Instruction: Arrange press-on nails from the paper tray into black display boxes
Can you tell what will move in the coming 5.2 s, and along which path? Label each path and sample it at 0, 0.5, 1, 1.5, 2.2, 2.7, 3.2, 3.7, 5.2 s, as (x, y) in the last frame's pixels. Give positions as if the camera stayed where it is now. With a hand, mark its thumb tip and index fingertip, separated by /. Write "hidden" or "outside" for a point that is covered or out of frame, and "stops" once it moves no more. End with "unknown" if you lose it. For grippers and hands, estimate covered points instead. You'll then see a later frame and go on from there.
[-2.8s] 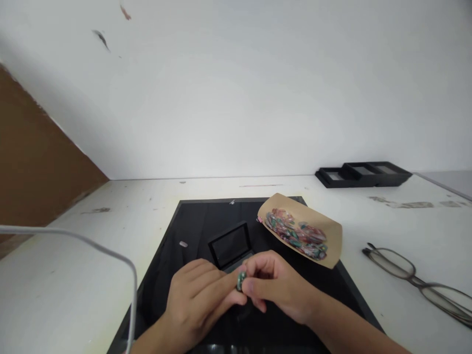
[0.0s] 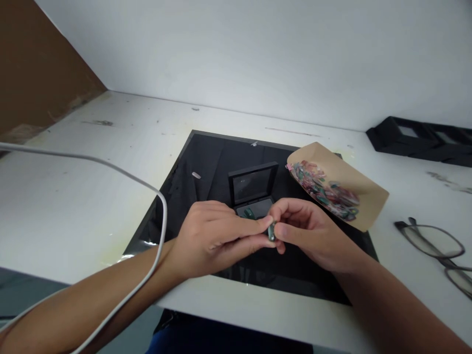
green press-on nail with rhinestones: (271, 232) (271, 238) (270, 230) (267, 239) (265, 237) (266, 233) (265, 237) (263, 237) (266, 214)
left hand: (270, 243)/(269, 227) (274, 247)/(267, 229) (263, 235)/(276, 220) (261, 242)/(281, 227) (255, 240)/(278, 226) (256, 237)/(276, 225) (253, 240)/(272, 229) (250, 238)/(267, 230) (243, 217)/(253, 220)
right hand: (270, 234)/(273, 229) (270, 236)/(271, 234) (271, 228)/(277, 235) (268, 237)/(275, 239) (267, 233)/(273, 238) (267, 227)/(272, 235) (266, 232)/(272, 239) (265, 228)/(269, 237) (269, 211)/(269, 211)

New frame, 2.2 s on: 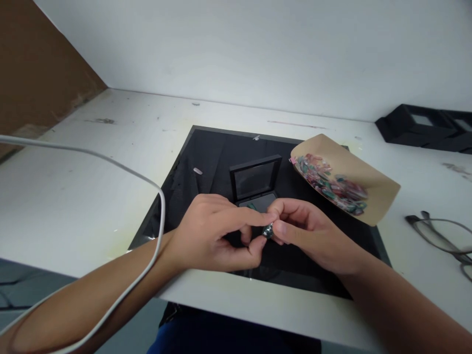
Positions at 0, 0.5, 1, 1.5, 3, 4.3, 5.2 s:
green press-on nail with rhinestones: (268, 231) (268, 228) (267, 232) (265, 231) (269, 208) (264, 202) (262, 205)
left hand: (258, 234)/(281, 220) (258, 232)/(278, 219) (255, 234)/(274, 223) (252, 233)/(269, 224) (245, 211)/(255, 214) (235, 205)/(261, 207) (236, 210)/(262, 210)
right hand: (269, 227)/(275, 232) (269, 222)/(274, 230) (269, 226)/(274, 234) (267, 223)/(272, 231) (272, 205)/(272, 206) (273, 204)/(262, 192) (334, 187)/(326, 186)

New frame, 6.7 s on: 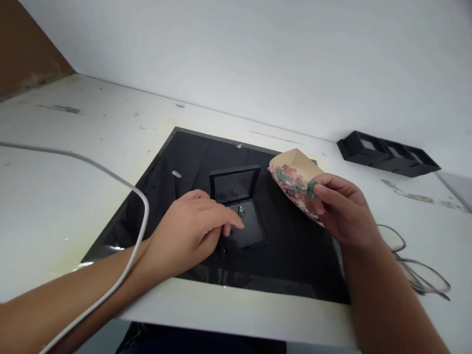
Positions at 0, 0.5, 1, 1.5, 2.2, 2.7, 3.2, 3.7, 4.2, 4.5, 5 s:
green press-on nail: (311, 189) (295, 205) (252, 225) (246, 225) (266, 202) (279, 215) (252, 213) (248, 208) stops
left hand: (213, 219)/(241, 227) (217, 216)/(248, 197) (245, 236)/(256, 210) (247, 238)/(252, 214) (249, 233)/(245, 215) (246, 229)/(240, 229) (244, 244)/(237, 246) (237, 249)/(224, 256) stops
right hand: (311, 183)/(311, 191) (297, 199)/(293, 206) (253, 223)/(258, 234) (246, 228)/(250, 227) (273, 197)/(274, 206) (281, 206)/(279, 214) (252, 211)/(255, 219) (250, 214)/(252, 208) (247, 213)/(245, 205) (244, 211)/(241, 201) (253, 211)/(246, 208)

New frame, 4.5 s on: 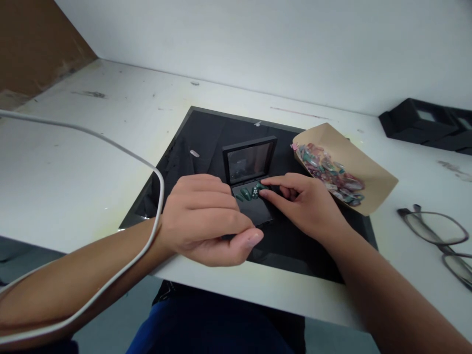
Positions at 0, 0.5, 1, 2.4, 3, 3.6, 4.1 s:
green press-on nail: (260, 187) (263, 189) (279, 191) (272, 195) (272, 194) (270, 194) (269, 192)
open black display box: (249, 180) (252, 179) (252, 179) (252, 179) (260, 181) stops
left hand: (260, 226)/(245, 234) (260, 223)/(246, 231) (260, 225)/(245, 233) (268, 258)/(253, 237) (276, 244)/(249, 236) (260, 201)/(266, 184) (259, 201)/(259, 195)
right hand: (262, 190)/(259, 180) (272, 191)/(264, 188) (279, 195)/(273, 186) (267, 197)/(280, 213) (273, 196)/(287, 203) (274, 195)/(267, 186) (270, 195)/(267, 186)

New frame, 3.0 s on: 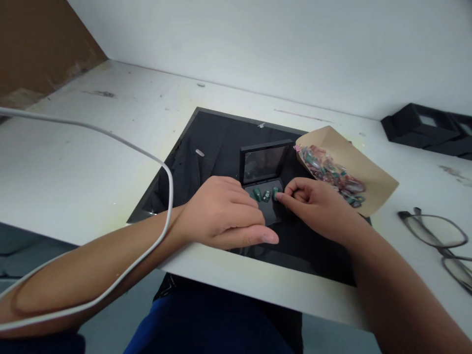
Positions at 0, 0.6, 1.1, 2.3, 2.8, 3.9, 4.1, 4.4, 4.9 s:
paper tray of press-on nails: (345, 170) (345, 170) (345, 170) (345, 170) (345, 170) (337, 171) (333, 168) (334, 167) (339, 168)
left hand: (279, 239)/(253, 233) (264, 199)/(269, 183) (262, 200)/(262, 195) (265, 222)/(275, 230) (261, 182)/(273, 180) (250, 194)/(254, 197) (253, 194)/(253, 198) (258, 193)/(257, 191) (260, 190)/(257, 192)
right hand: (276, 195)/(289, 203) (277, 195)/(270, 186) (273, 195)/(269, 186) (278, 190)/(279, 192) (275, 193)/(286, 197) (389, 145)/(396, 141) (364, 153)/(364, 156) (334, 166)/(336, 151) (324, 169)/(324, 161)

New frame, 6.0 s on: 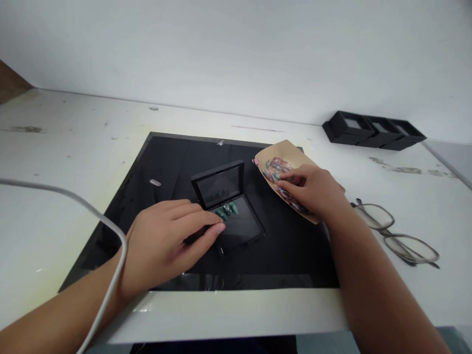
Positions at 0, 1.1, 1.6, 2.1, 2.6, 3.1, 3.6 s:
pale green press-on nail: hidden hidden hidden (273, 207) (258, 224) (243, 205) (241, 202)
paper tray of press-on nails: (294, 178) (295, 178) (296, 179) (300, 187) stops
left hand: (219, 226)/(219, 224) (220, 229)/(222, 226) (221, 228)/(221, 226) (220, 228)/(225, 228) (221, 226)/(224, 227) (222, 227)/(220, 228) (199, 204)/(199, 220)
right hand: (280, 182)/(278, 180) (277, 181)/(274, 176) (276, 181)/(273, 179) (274, 196)/(264, 203) (254, 220)/(245, 222) (254, 203)/(241, 210) (251, 199)/(241, 203)

